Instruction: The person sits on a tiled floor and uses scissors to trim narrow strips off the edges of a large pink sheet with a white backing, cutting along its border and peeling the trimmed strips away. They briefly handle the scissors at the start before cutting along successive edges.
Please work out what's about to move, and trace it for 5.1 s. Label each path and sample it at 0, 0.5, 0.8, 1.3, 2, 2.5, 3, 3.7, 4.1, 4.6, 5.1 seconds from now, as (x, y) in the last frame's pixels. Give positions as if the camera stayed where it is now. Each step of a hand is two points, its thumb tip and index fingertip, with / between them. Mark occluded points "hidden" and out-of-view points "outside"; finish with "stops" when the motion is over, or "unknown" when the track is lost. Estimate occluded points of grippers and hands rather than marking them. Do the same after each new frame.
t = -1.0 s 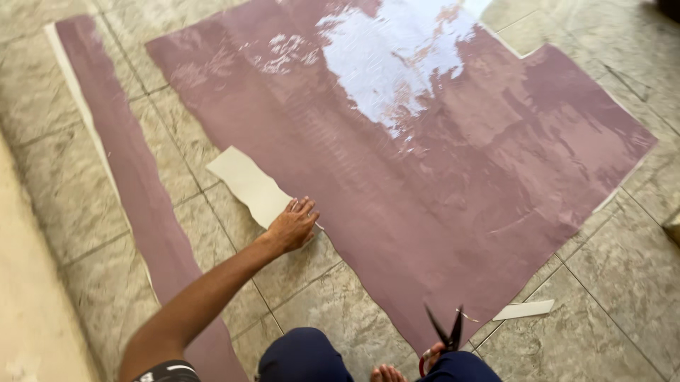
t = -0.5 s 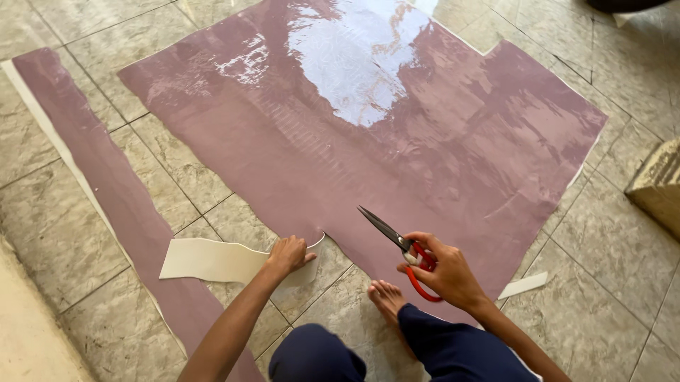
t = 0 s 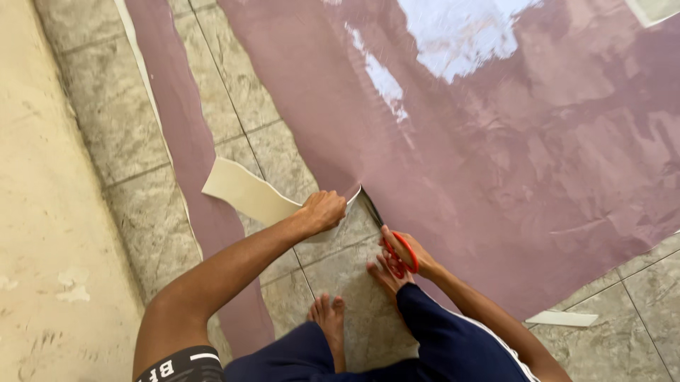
red-handled scissors: (387, 235) (365, 204) (362, 206) (358, 188) (349, 163) (339, 148) (336, 131) (321, 117) (317, 107) (343, 121) (367, 126)
curling pink strip with white backing: (266, 202) (278, 227) (283, 242) (297, 274) (302, 284) (306, 290) (305, 297) (316, 294) (327, 256) (222, 167) (199, 121)
left hand: (342, 215)/(333, 213) (348, 229)/(338, 231) (352, 237)/(342, 239) (357, 242)/(348, 247) (356, 245)/(346, 251) (360, 247)/(350, 253) (354, 251)/(344, 256) (354, 254)/(345, 259) (327, 263)/(317, 264) (198, 174)/(163, 142) (310, 117)/(306, 101)
right hand: (386, 226)/(382, 245) (365, 193)/(357, 213) (360, 193)/(356, 213) (354, 173)/(356, 198) (340, 150)/(351, 176) (328, 131)/(332, 159) (327, 115)/(334, 140) (309, 97)/(319, 126) (306, 87)/(316, 111) (332, 106)/(338, 129) (352, 119)/(367, 141)

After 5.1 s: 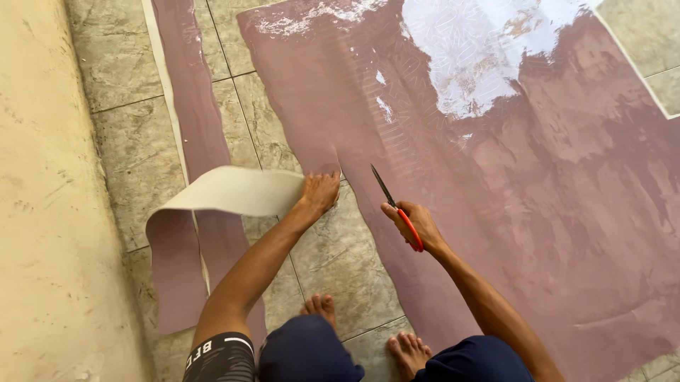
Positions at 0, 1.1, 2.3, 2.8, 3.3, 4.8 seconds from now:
red-handled scissors: (398, 211) (347, 168) (326, 137) (319, 125) (308, 108) (328, 67)
large glossy pink sheet: (499, 170) (499, 170) (499, 170) (499, 170) (499, 170) (446, 112)
curling pink strip with white backing: (228, 191) (217, 237) (226, 239) (227, 241) (217, 242) (306, 191)
left hand: (338, 190)/(335, 173) (335, 206)/(324, 206) (322, 217)/(312, 221) (312, 221)/(304, 228) (297, 218)/(287, 227) (290, 61)/(292, 61)
right hand: (384, 205)/(396, 224) (343, 152)/(344, 178) (323, 123)/(324, 148) (313, 109)/(317, 137) (301, 89)/(304, 118) (322, 52)/(320, 85)

